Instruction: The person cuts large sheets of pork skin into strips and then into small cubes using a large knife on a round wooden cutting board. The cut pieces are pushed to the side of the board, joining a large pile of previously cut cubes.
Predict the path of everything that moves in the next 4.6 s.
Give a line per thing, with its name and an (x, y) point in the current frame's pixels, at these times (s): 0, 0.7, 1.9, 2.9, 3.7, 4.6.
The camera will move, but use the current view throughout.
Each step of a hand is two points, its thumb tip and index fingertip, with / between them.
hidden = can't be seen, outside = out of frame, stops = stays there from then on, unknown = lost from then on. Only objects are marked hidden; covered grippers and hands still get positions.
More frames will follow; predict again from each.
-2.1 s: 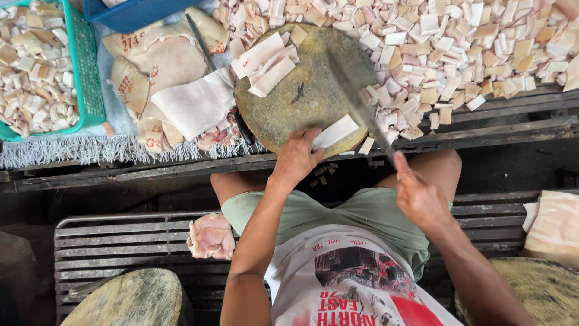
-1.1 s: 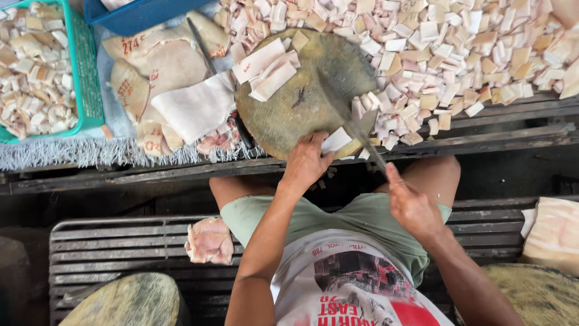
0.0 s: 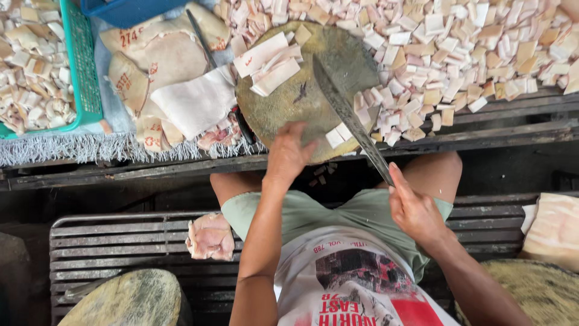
large machete knife: (351, 118) (361, 106) (363, 111) (350, 128) (359, 103) (376, 101)
pork skin strip: (261, 54) (263, 58) (337, 140) (337, 138) hidden hidden
pork skin strip: hidden hidden (263, 54) (263, 54) (267, 59) (340, 131)
left hand: (317, 142)/(304, 125) (274, 78)/(268, 68) (320, 158)/(327, 145) (324, 157)/(325, 149) (263, 71)/(258, 56) (332, 149)/(330, 128)
right hand: (393, 196)/(395, 168) (400, 172)/(399, 145) (404, 191)/(406, 165) (393, 196)/(391, 169) (403, 167)/(399, 140) (402, 180)/(404, 157)

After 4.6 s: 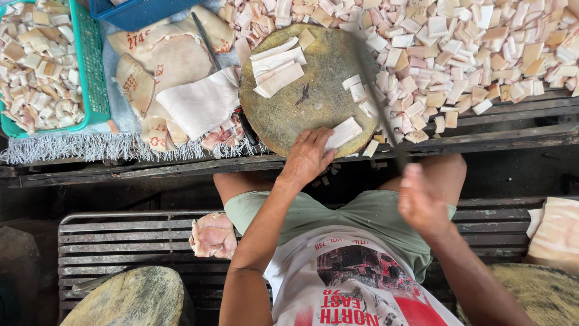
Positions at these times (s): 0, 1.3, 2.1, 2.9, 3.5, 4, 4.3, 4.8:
large machete knife: (377, 104) (373, 105) (341, 142) (370, 99) (372, 105) (417, 87) (368, 116) (360, 112)
pork skin strip: (341, 134) (330, 145) (329, 142) hidden hidden hidden hidden hidden
pork skin strip: (275, 71) (275, 71) (275, 71) (274, 76) (338, 138) (334, 139) (331, 147) (331, 142)
left hand: (333, 152)/(331, 131) (326, 160)/(319, 147) (328, 160)/(318, 147) (279, 99)/(272, 79) (334, 157)/(336, 139) (322, 159)/(319, 144) (321, 167)/(322, 148) (320, 163)/(324, 148)
right hand: (405, 183)/(406, 160) (411, 187)/(415, 161) (385, 201)/(381, 175) (415, 158)/(409, 136) (399, 171)/(405, 144) (414, 185)/(425, 169) (410, 195)/(412, 166) (405, 195)/(406, 168)

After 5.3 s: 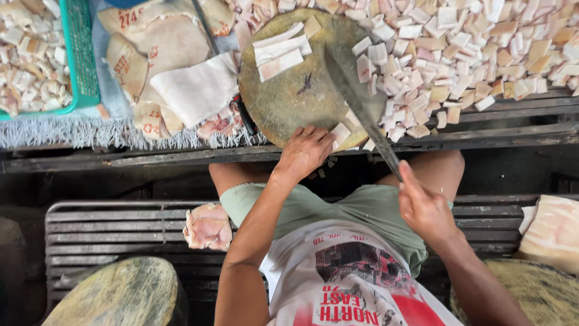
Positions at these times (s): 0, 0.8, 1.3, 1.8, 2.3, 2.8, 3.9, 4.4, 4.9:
large machete knife: (362, 113) (343, 152) (370, 95) (392, 89) (357, 121) (363, 108) (339, 129) (347, 142) (378, 97)
pork skin strip: (279, 35) (279, 35) (290, 38) (356, 122) (351, 131) (346, 132) (340, 133) hidden hidden
pork skin strip: (280, 65) (280, 65) (280, 65) (280, 65) (280, 65) (280, 65) (280, 65) (293, 71) (330, 100)
left hand: (328, 152)/(330, 142) (270, 77)/(266, 55) (273, 47)/(273, 36) (336, 144)/(339, 133) (320, 159)/(328, 141) (322, 156)/(333, 141) (327, 153)/(329, 144) (280, 82)/(272, 55) (321, 113)/(318, 102)
right hand: (404, 195)/(408, 168) (403, 212)/(396, 183) (415, 160)/(412, 134) (416, 173)/(425, 144) (402, 188)/(401, 162) (399, 190)/(401, 164) (389, 199)/(392, 179) (402, 202)/(396, 175) (411, 165)/(411, 138)

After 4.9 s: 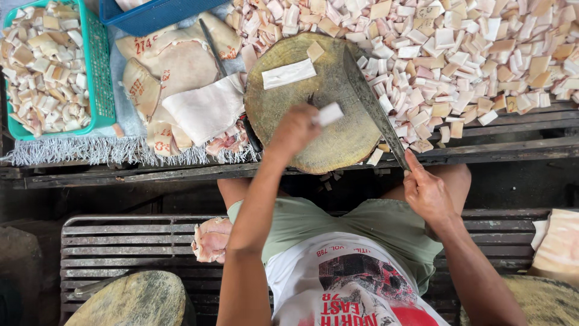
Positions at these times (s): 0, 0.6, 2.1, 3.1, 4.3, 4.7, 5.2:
large machete knife: (375, 110) (357, 128) (349, 156) (437, 97) (346, 136) (396, 117) (354, 145)
pork skin strip: (326, 116) (348, 146) hidden hidden hidden hidden hidden
pork skin strip: (289, 73) (289, 73) (293, 72) (343, 147) (345, 146) (338, 149) (334, 154)
left hand: (319, 126)/(316, 116) (332, 168)/(334, 153) (286, 93)/(269, 60) (324, 172)/(325, 150) (333, 169)/(331, 160) (334, 166)/(330, 159) (324, 161)/(312, 157)
right hand: (410, 177)/(409, 150) (399, 201)/(395, 174) (408, 215)/(400, 187) (430, 190)/(447, 175) (394, 203)/(388, 176) (409, 209)/(415, 195) (409, 225)/(406, 195)

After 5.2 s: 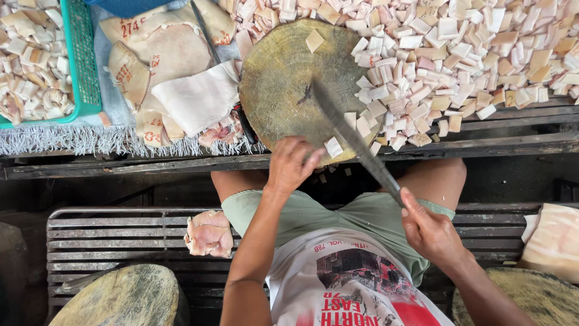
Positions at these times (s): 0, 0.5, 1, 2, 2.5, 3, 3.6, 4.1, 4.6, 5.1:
large machete knife: (353, 138) (433, 47) (282, 82) (316, 76) (405, 106) (392, 95) (388, 81) (385, 98) (348, 102) (514, 87)
large white pork skin sheet: (196, 96) (196, 96) (180, 103) (193, 75) (338, 102) (341, 114) (328, 116) (322, 120) stops
left hand: (322, 153)/(310, 150) (322, 118)/(313, 111) (212, 118)/(193, 110) (217, 103)/(209, 88) (326, 102)/(281, 81) (325, 136)/(330, 99) (315, 106)/(313, 92) (313, 107)/(314, 95) (310, 114)/(299, 94) (299, 116)/(291, 101)
right hand: (407, 218)/(406, 188) (452, 125)/(458, 98) (314, 140)/(311, 111) (332, 145)/(336, 112) (416, 174)/(423, 147) (414, 173)/(420, 143) (426, 169)/(433, 143) (415, 180)/(414, 149) (388, 175)/(387, 145) (406, 163)/(409, 142)

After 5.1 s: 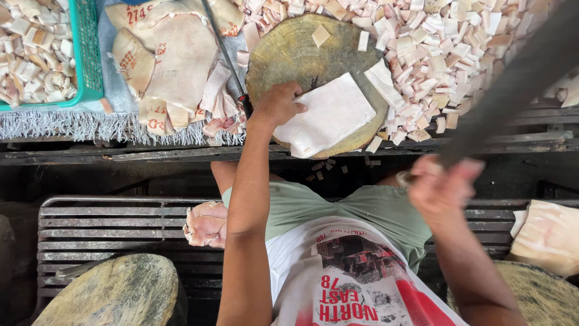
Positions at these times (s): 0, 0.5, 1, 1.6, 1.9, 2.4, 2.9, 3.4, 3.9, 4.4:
large machete knife: (516, 86) (371, 103) (354, 89) (351, 107) (343, 86) (405, 77) (362, 110) (330, 106) (335, 113) (345, 89)
large white pork skin sheet: (324, 116) (327, 123) (323, 121) (323, 133) (328, 141) (321, 128) (320, 125) (313, 127) (316, 133) (319, 132)
left hand: (304, 110)/(297, 95) (317, 109)/(313, 99) (301, 120)/(289, 102) (308, 128)/(304, 117) (317, 134)/(317, 127) (302, 121)/(293, 112) (307, 110)/(297, 104) (291, 122)/(281, 110) (292, 126)/(287, 115) (298, 126)/(289, 118)
right hand: (409, 158)/(414, 137) (396, 178)/(397, 149) (392, 170)/(396, 144) (380, 172)/(381, 143) (371, 146)/(372, 115) (409, 172)/(420, 153) (392, 186)/(396, 159) (374, 175)/(371, 147) (376, 188)/(371, 161) (381, 167)/(382, 140)

